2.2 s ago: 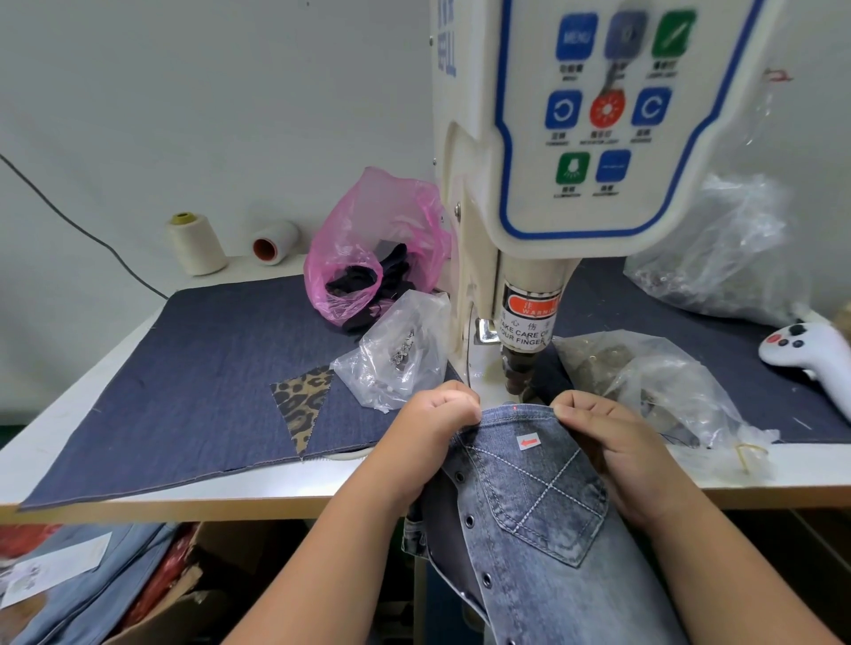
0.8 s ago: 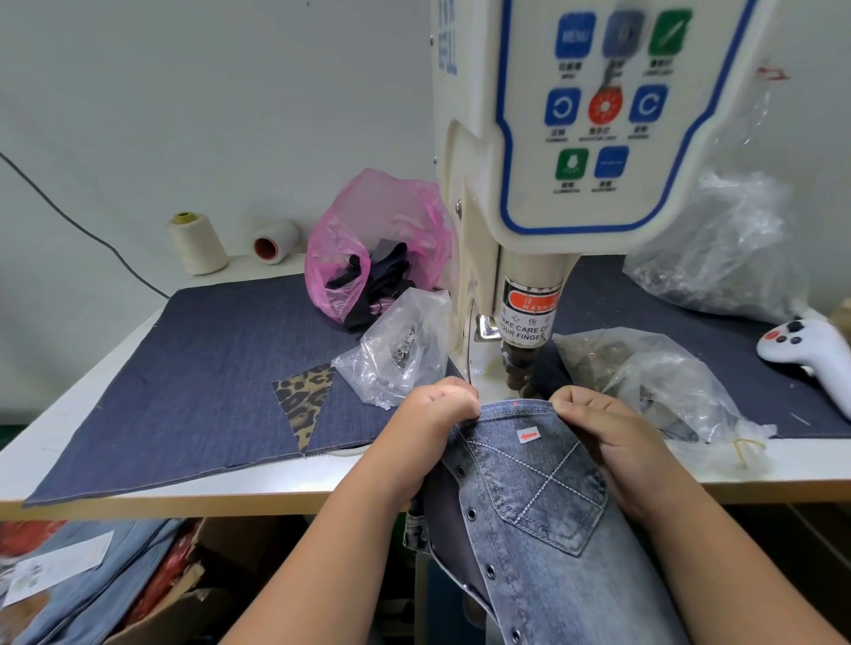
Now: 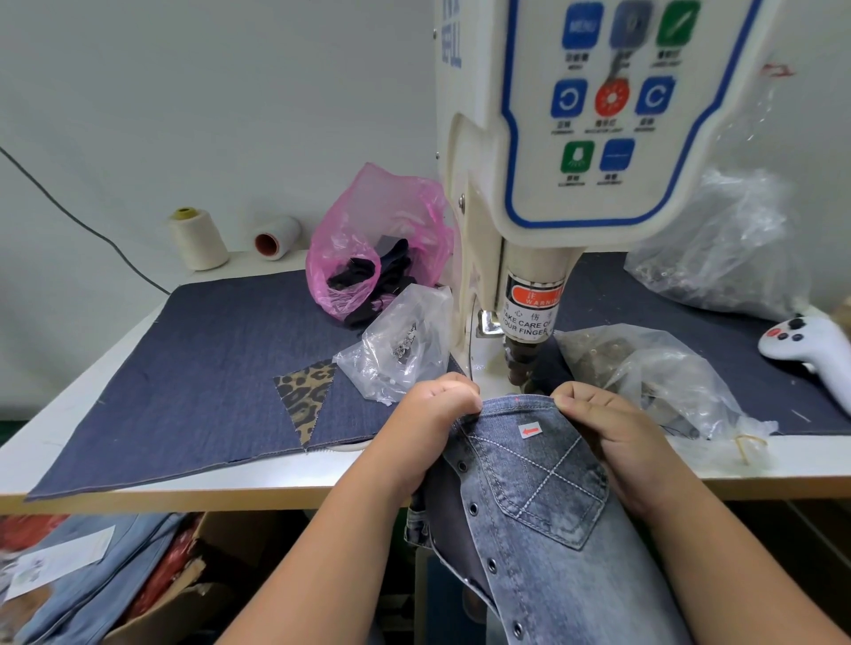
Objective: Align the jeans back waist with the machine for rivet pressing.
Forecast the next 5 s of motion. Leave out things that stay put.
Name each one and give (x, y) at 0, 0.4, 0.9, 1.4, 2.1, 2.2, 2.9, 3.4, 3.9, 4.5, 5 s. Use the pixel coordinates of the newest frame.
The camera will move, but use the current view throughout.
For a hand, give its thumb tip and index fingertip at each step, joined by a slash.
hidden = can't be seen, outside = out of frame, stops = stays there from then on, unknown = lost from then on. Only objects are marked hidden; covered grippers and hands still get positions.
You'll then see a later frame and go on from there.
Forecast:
grey-blue denim jeans: (548, 524) (547, 524) (547, 524) (547, 525) (547, 524) (547, 524) (547, 524) (547, 523) (548, 523) (529, 572) (483, 605)
left hand: (479, 404)/(472, 413) (480, 403)/(472, 415) (479, 404)/(474, 415) (480, 404)/(475, 416) (484, 406)/(478, 413) (485, 406)/(479, 414) (481, 406)/(477, 416) (481, 405)/(474, 416) (486, 402)/(471, 415) (408, 434)/(418, 461) (413, 483)/(421, 468)
right hand: (551, 401)/(557, 418) (552, 401)/(557, 417) (551, 402)/(558, 416) (551, 401)/(557, 416) (550, 402)/(554, 416) (551, 402)/(555, 416) (551, 401)/(556, 416) (551, 400)/(555, 417) (553, 401)/(555, 416) (587, 480)/(565, 479) (560, 512)/(518, 516)

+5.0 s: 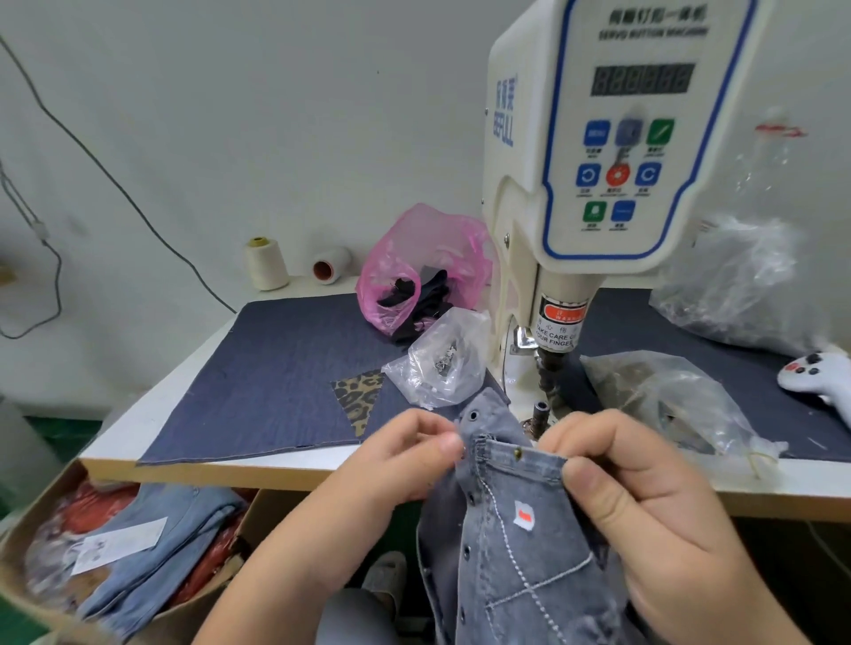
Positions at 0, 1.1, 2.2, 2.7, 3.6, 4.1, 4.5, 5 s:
grey-blue denim jeans: (519, 539) (471, 517) (401, 428) (308, 378) (270, 421) stops
left hand: (466, 446)/(467, 447) (422, 486)/(443, 406) (362, 353)/(365, 314) (292, 329)/(267, 303) (422, 369)/(434, 367) (439, 367)/(448, 373) (444, 356)/(445, 361) (501, 387)/(506, 397)
right hand: (577, 445)/(547, 459) (524, 419)/(503, 387) (415, 470)/(426, 404) (462, 470)/(460, 412) (665, 420)/(655, 439) (661, 416)/(656, 434) (658, 411)/(659, 423) (564, 410)/(562, 416)

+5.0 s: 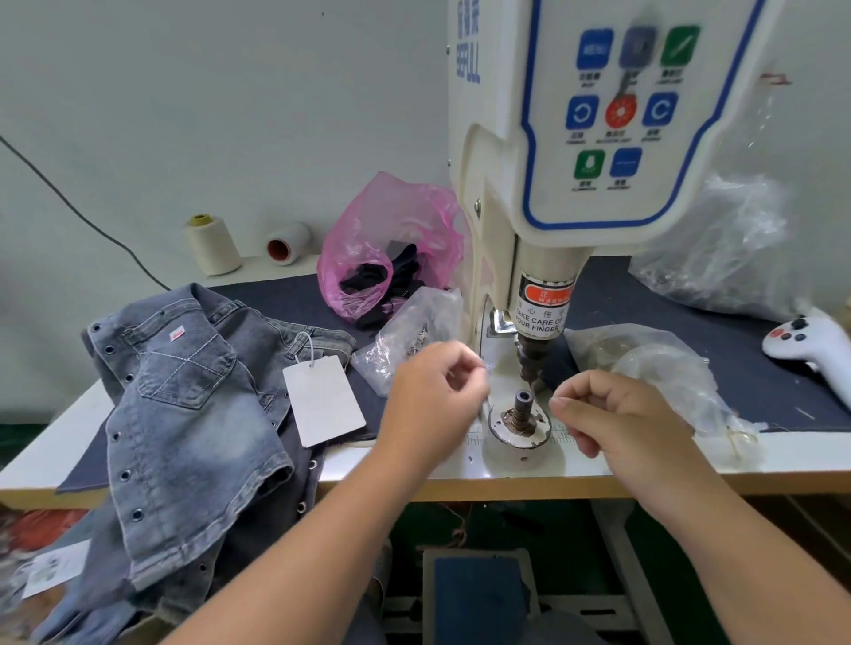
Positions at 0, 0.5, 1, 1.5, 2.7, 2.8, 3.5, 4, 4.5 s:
grey-blue denim jeans: (206, 432) (206, 432) (206, 432) (206, 432) (206, 432) (206, 432) (206, 432) (219, 452) hidden
left hand: (478, 375)/(484, 387) (510, 392)/(515, 392) (506, 399)/(510, 399) (488, 408)/(498, 395) (473, 385)/(487, 390) (466, 384)/(482, 389) (197, 300)/(166, 262) (167, 342)/(148, 315) (211, 296)/(207, 213)
right hand: (548, 399)/(547, 408) (546, 416)/(545, 428) (553, 416)/(550, 424) (538, 394)/(537, 405) (522, 388)/(521, 382) (524, 388)/(519, 380) (551, 408)/(534, 390) (510, 439)/(498, 430) (420, 431)/(390, 420)

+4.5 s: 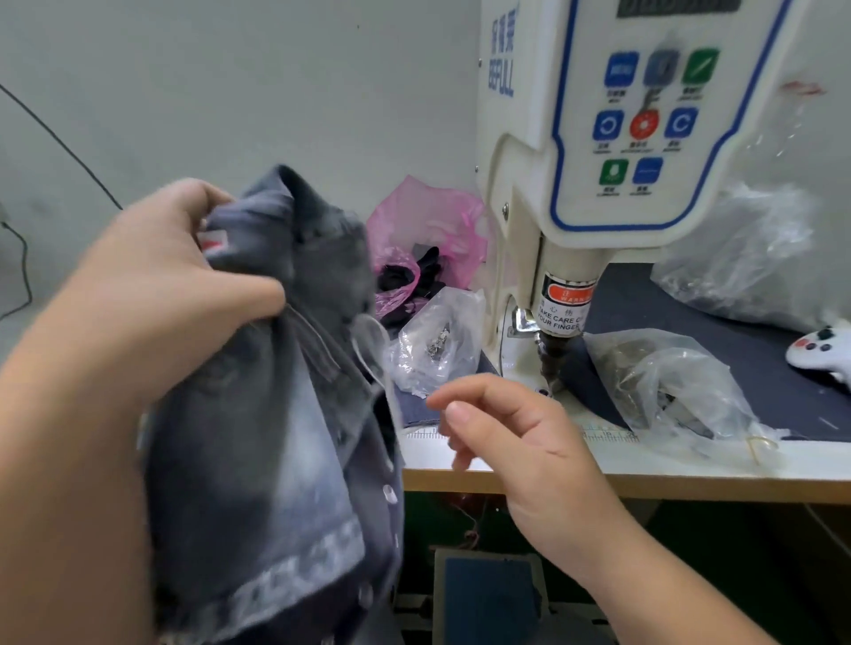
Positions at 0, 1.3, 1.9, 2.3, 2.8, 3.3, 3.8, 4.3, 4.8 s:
grey-blue denim jeans: (273, 412) (484, 521) (584, 562) (495, 579) (541, 526) (530, 506) (534, 511) stops
left hand: (268, 284)/(266, 211) (468, 394)/(426, 416) (581, 527)/(535, 535) (532, 531)/(538, 536) (531, 439)/(508, 463) (517, 393)/(500, 411) (523, 396)/(500, 416) (523, 401)/(494, 418) (518, 394)/(506, 426)
right hand: (447, 414)/(419, 403) (603, 548)/(591, 545) (612, 519)/(579, 498) (571, 555)/(581, 560) (577, 447)/(583, 463) (569, 401)/(563, 410) (573, 398)/(576, 409) stops

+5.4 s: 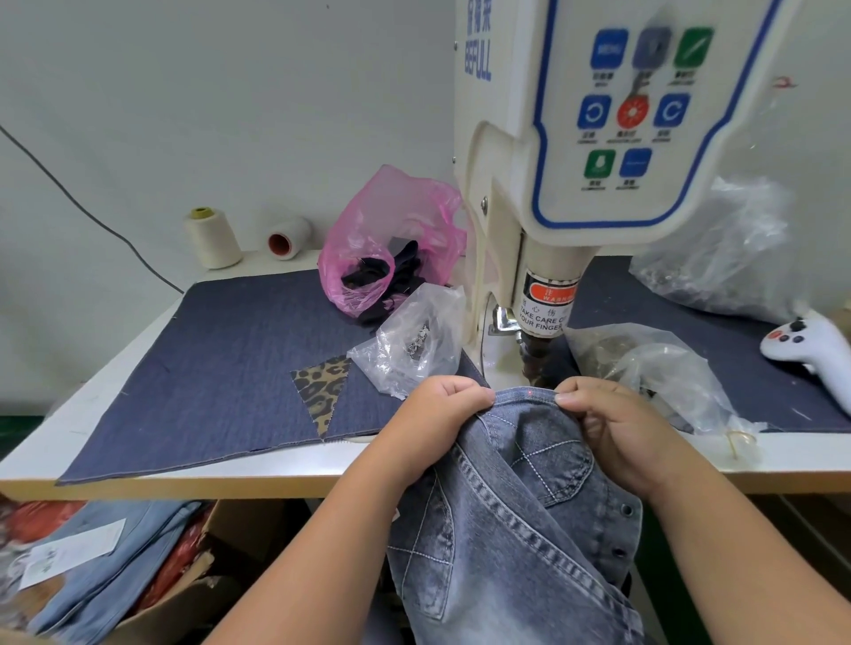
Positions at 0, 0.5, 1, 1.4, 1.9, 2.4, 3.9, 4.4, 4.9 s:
grey-blue denim jeans: (513, 519) (512, 518) (513, 520) (512, 520) (513, 519) (514, 521) hidden (311, 352) (302, 346)
left hand: (498, 396)/(489, 417) (497, 395)/(476, 426) stops
right hand: (555, 403)/(556, 410) (555, 401)/(553, 410) (556, 402)/(552, 410) (553, 400)/(554, 408) (555, 402)/(555, 410) (542, 406)/(541, 413) (413, 497)/(422, 373) (473, 538)/(454, 504) (515, 555)/(504, 538)

